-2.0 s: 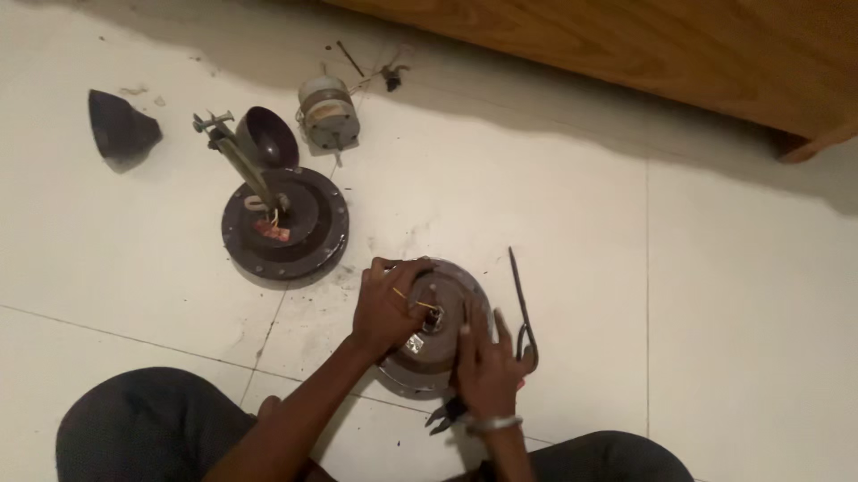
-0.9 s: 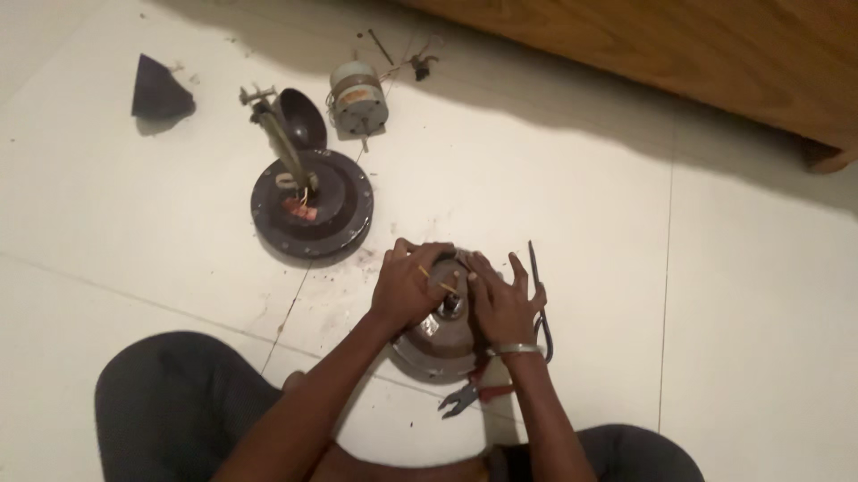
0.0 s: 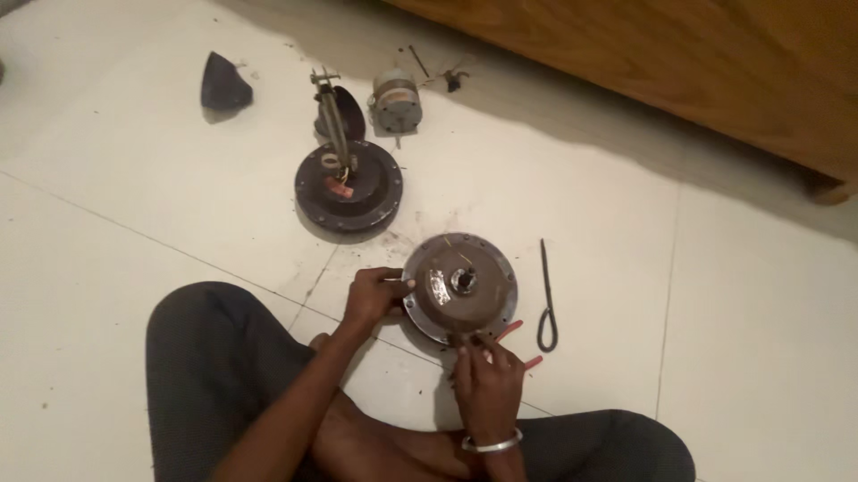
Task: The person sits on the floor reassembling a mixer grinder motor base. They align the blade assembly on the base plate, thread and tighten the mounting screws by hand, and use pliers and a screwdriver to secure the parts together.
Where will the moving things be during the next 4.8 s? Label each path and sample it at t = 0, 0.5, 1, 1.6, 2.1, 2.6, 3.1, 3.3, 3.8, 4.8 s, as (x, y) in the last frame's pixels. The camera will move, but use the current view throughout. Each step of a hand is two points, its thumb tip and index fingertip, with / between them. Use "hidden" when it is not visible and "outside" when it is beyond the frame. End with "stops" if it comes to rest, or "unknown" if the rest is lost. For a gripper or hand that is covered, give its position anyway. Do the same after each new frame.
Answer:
round brown motor housing: (460, 288) (456, 288) (453, 285) (446, 279) (448, 278) (449, 271) (450, 258) (451, 254) (448, 255) (438, 259)
red-handled pliers: (504, 355) (504, 355) (504, 355) (504, 355) (504, 355) (483, 346) (483, 328) (483, 328) (494, 328) (488, 349)
left hand: (413, 280)/(406, 273) (406, 319)/(415, 301) (418, 324)/(404, 273) (393, 279)/(383, 289) (404, 288)/(398, 305) (394, 267)/(389, 270) (415, 254)/(393, 234) (478, 257)/(452, 230) (453, 249)/(454, 236) (438, 251)/(445, 238)
right hand: (473, 344)/(478, 331) (481, 348)/(478, 344) (515, 337)/(509, 335) (509, 309)/(525, 287) (486, 372)/(497, 320) (483, 361)/(508, 325) (487, 363)/(508, 290) (478, 359)/(500, 296) (458, 349)/(503, 338) (499, 252)/(498, 253)

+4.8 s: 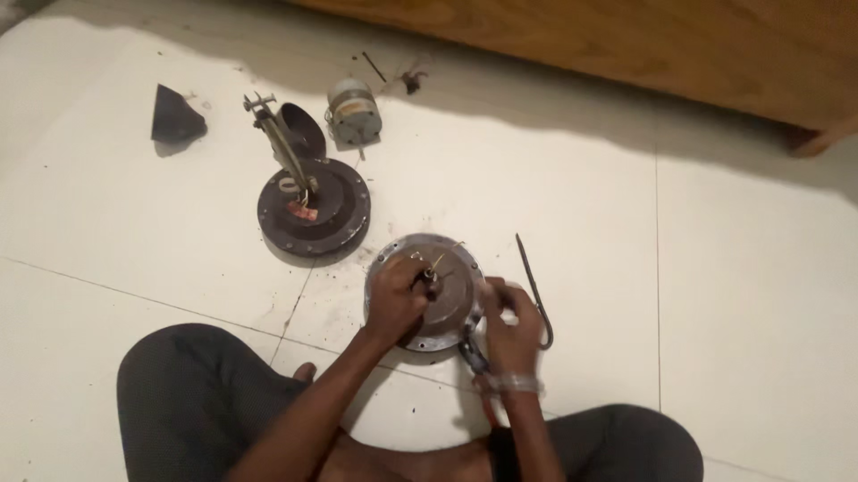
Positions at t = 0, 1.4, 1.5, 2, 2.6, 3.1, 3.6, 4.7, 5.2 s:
red-handled pliers: (481, 376) (481, 376) (481, 376) (481, 376) (486, 379) (530, 352) (477, 412) (457, 342) (454, 320)
thin yellow wire: (437, 262) (454, 279) (455, 283) (441, 315) (421, 318) (425, 324) stops
left hand: (424, 284)/(429, 271) (421, 293)/(424, 280) (422, 291)/(425, 277) (415, 306)/(411, 285) (426, 333)/(425, 341) (424, 354)/(432, 346) (426, 354)/(433, 343) (425, 347)/(432, 342) (424, 347)/(431, 346)
right hand: (481, 284)/(483, 280) (455, 266)/(472, 281) (459, 273)/(470, 289) (456, 313)/(460, 330) (469, 383)/(489, 370) (510, 352)/(521, 352) (474, 425)/(468, 416) (465, 359)/(459, 364) (452, 335)/(468, 336)

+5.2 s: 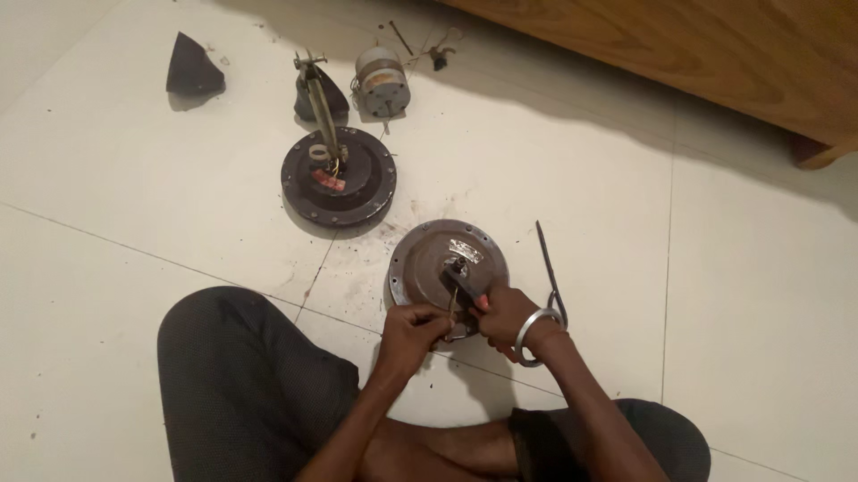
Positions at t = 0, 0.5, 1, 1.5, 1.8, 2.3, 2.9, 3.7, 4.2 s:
red-handled pliers: (479, 299) (471, 318) (478, 389) (524, 331) (527, 311) (523, 310) (523, 312) (530, 316) (530, 316)
dark metal rod with loop handle: (552, 278) (552, 278) (552, 278) (552, 278) (552, 278) (552, 278) (552, 278) (543, 287) (529, 312)
thin yellow wire: (453, 303) (454, 306) (460, 308) (427, 241) stops
left hand: (447, 322)/(453, 322) (449, 327)/(452, 332) (444, 321)/(458, 321) (414, 254)/(417, 241) (453, 289)/(451, 245) (467, 274)/(459, 263) (451, 273)/(445, 265) (454, 281)/(450, 253) (461, 275)/(454, 263)
right hand: (476, 312)/(491, 314) (477, 332)/(481, 329) (467, 397)/(453, 383) (503, 326)/(504, 335) (504, 329)/(534, 315) (494, 327)/(522, 315) (492, 328)/(519, 316) (534, 309)/(547, 311) (524, 341)/(527, 318)

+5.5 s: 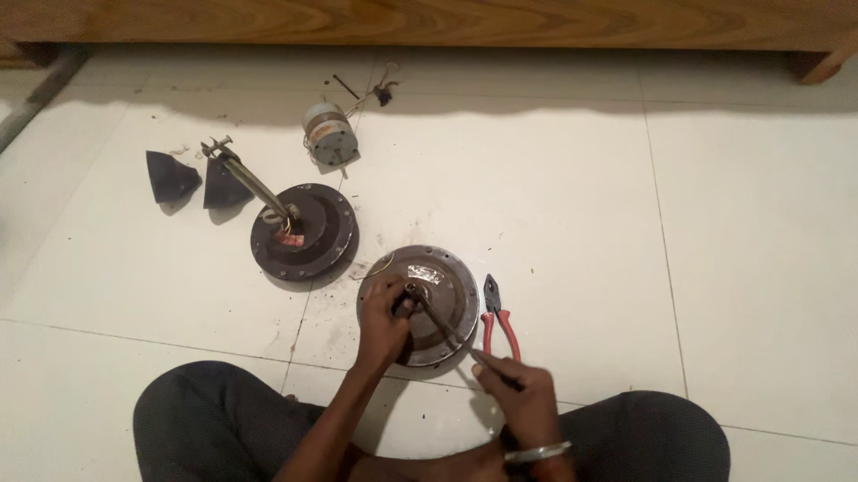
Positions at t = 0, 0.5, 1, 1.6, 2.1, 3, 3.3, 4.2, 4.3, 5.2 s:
dark metal rod with loop handle: (471, 349) (481, 357) (472, 358) (469, 355) (476, 348) (440, 367) (429, 372) (421, 371) (406, 362) (371, 361)
left hand: (410, 302)/(413, 286) (406, 304)/(411, 287) (406, 305)/(412, 288) (407, 306)/(412, 289) (407, 306)/(411, 288) (404, 314)/(414, 292) (408, 315)/(412, 289) (391, 283)/(386, 276) (390, 282)/(382, 274) (394, 294)/(380, 285)
right hand: (477, 371)/(478, 352) (486, 378)/(485, 351) (480, 380)/(479, 357) (473, 371)/(472, 358) (481, 364)/(479, 354) (431, 386)/(439, 402) (422, 393)/(421, 405) (410, 388)/(404, 408) (384, 383)/(374, 401) (361, 346)/(349, 370)

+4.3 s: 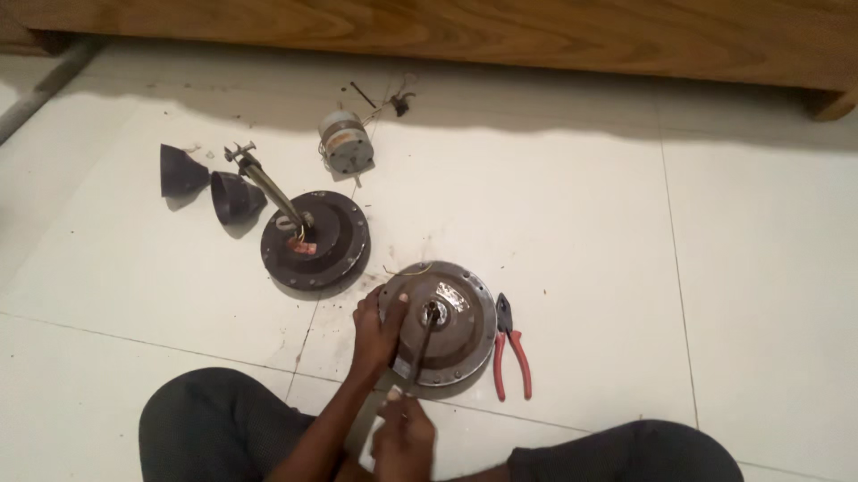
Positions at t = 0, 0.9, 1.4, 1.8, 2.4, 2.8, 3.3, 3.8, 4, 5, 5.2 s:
dark metal rod with loop handle: (414, 378) (381, 375) (378, 284) (422, 208) (503, 263) (531, 295) (573, 351) (529, 346) (521, 347) (522, 329) (522, 338)
left hand: (403, 295)/(393, 285) (403, 305)/(388, 294) (408, 316)/(395, 302) (406, 310)/(391, 296) (410, 307)/(392, 293) (408, 304)/(402, 291) (409, 301)/(402, 290) (413, 304)/(400, 289) (415, 304)/(395, 291) (541, 304)/(519, 345) (542, 322)/(516, 359)
right hand: (391, 398)/(379, 417) (370, 359)/(356, 383) (341, 245)/(328, 253) (431, 183)/(422, 185) (489, 281)/(483, 268) (526, 297)/(532, 274) (543, 367)/(554, 352) (494, 357)/(505, 355) (497, 365)/(503, 363) (474, 349)/(488, 323) (476, 363)/(481, 343)

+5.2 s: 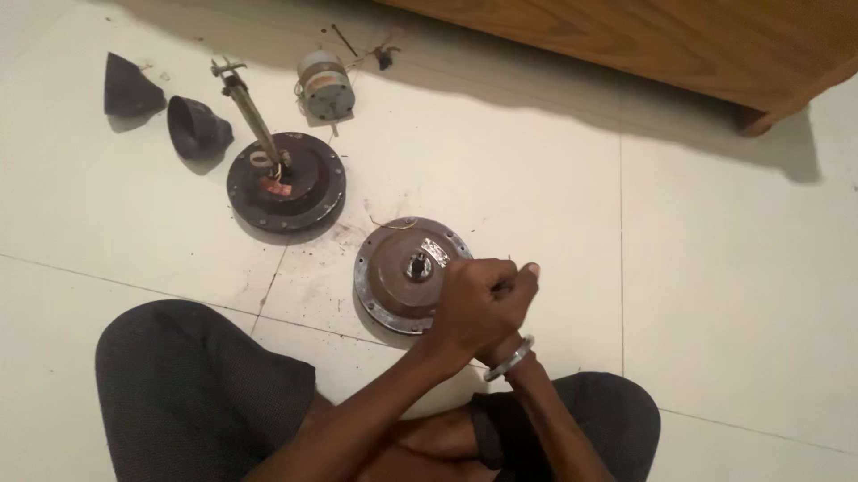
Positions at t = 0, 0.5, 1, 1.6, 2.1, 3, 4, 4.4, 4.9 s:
round brown motor housing: (413, 276) (413, 276) (428, 276) stops
dark metal rod with loop handle: (500, 291) (474, 289) (449, 287) (453, 291) (429, 300) (433, 317) (410, 324) hidden hidden
left hand: (533, 269)/(503, 302) (528, 268)/(483, 287) (398, 269)/(366, 264) (400, 282)/(396, 291) (401, 280)/(392, 289) (403, 283)/(393, 299) (397, 282)/(390, 301) (389, 279)/(383, 301) (402, 275)/(391, 298)
right hand: (447, 316)/(454, 298) (429, 315)/(434, 277) (427, 317)/(424, 312) (441, 321)/(419, 310) (440, 305)/(442, 287) (457, 335)/(440, 318) (433, 318)/(424, 313) (396, 319)/(399, 304) (418, 308)/(428, 304)

